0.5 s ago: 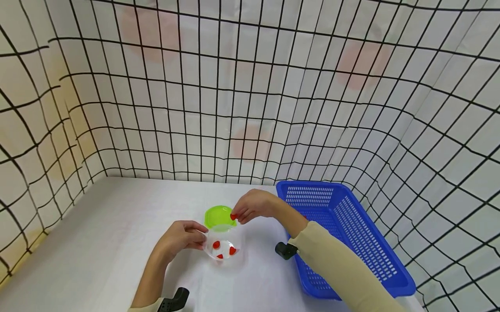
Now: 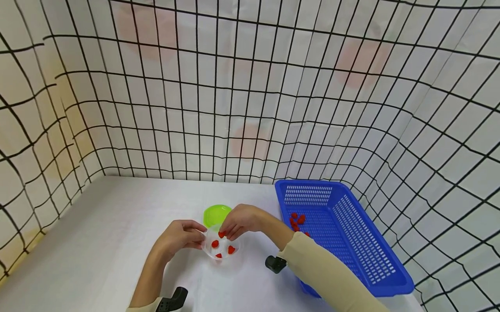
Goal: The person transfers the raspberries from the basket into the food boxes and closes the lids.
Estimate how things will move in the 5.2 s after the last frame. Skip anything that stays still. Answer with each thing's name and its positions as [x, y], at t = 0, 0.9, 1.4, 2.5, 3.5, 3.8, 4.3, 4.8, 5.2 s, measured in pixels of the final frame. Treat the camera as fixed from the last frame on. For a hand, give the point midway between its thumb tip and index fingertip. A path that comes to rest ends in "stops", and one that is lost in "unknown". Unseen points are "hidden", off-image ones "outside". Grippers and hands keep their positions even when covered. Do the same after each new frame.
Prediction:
red raspberry: [221, 235] [222, 240] [212, 250] stops
right hand: [224, 231] [223, 236] [224, 235] [272, 195] [313, 212] [314, 219] [311, 225] [308, 228] [308, 235]

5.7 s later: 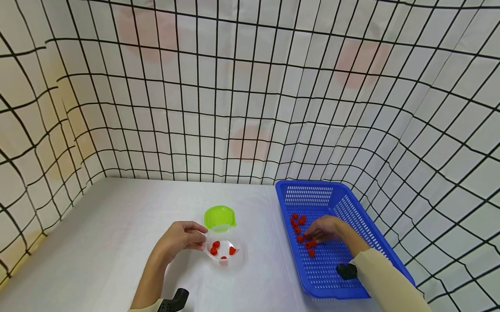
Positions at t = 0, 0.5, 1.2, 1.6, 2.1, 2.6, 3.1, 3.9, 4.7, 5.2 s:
red raspberry: [306, 234] [307, 228] [296, 200] [268, 200] [236, 221] [228, 230] [228, 231] [226, 254] stops
right hand: [309, 234] [310, 227] [298, 198] [270, 198] [239, 218] [230, 227] [229, 228] [230, 227] [266, 204] [292, 205]

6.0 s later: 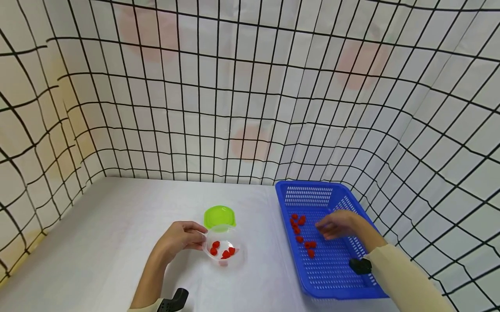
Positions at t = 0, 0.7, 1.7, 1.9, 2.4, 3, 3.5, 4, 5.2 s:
red raspberry: [312, 244] [312, 244] [313, 243] [316, 240] [312, 222] [288, 204] [259, 207] [235, 218] [222, 240]
right hand: [320, 226] [319, 238] [317, 241] [319, 236] [314, 218] [291, 202] [262, 206] [238, 217] [226, 237]

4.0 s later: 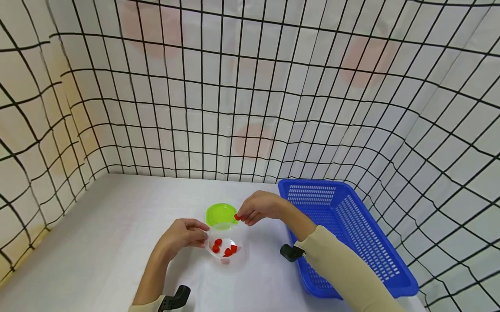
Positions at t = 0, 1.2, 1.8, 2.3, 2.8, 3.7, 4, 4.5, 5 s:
red raspberry: [237, 217] [225, 238] [220, 254] stops
right hand: [241, 215] [229, 235] [229, 236] [233, 231] [253, 212] [298, 207] [309, 215] [314, 231] [315, 238]

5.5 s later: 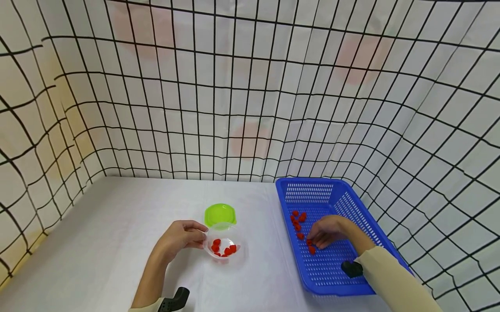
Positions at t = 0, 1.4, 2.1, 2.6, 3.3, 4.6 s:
red raspberry: [309, 242] [302, 217] [272, 202] [246, 215] [229, 227] [227, 239]
right hand: [312, 237] [305, 214] [275, 200] [249, 213] [232, 225] [229, 226]

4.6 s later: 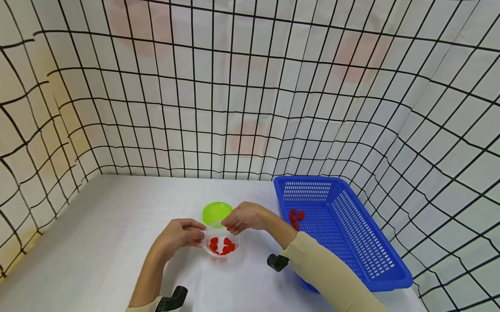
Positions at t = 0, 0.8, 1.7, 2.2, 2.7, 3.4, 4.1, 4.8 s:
red raspberry: [309, 248] [309, 248] [309, 248] [309, 248] [309, 248] [309, 249] [309, 248] [303, 225]
right hand: [227, 225] [232, 215] [283, 194] [303, 215] [310, 234] [310, 243] [311, 244] [306, 223]

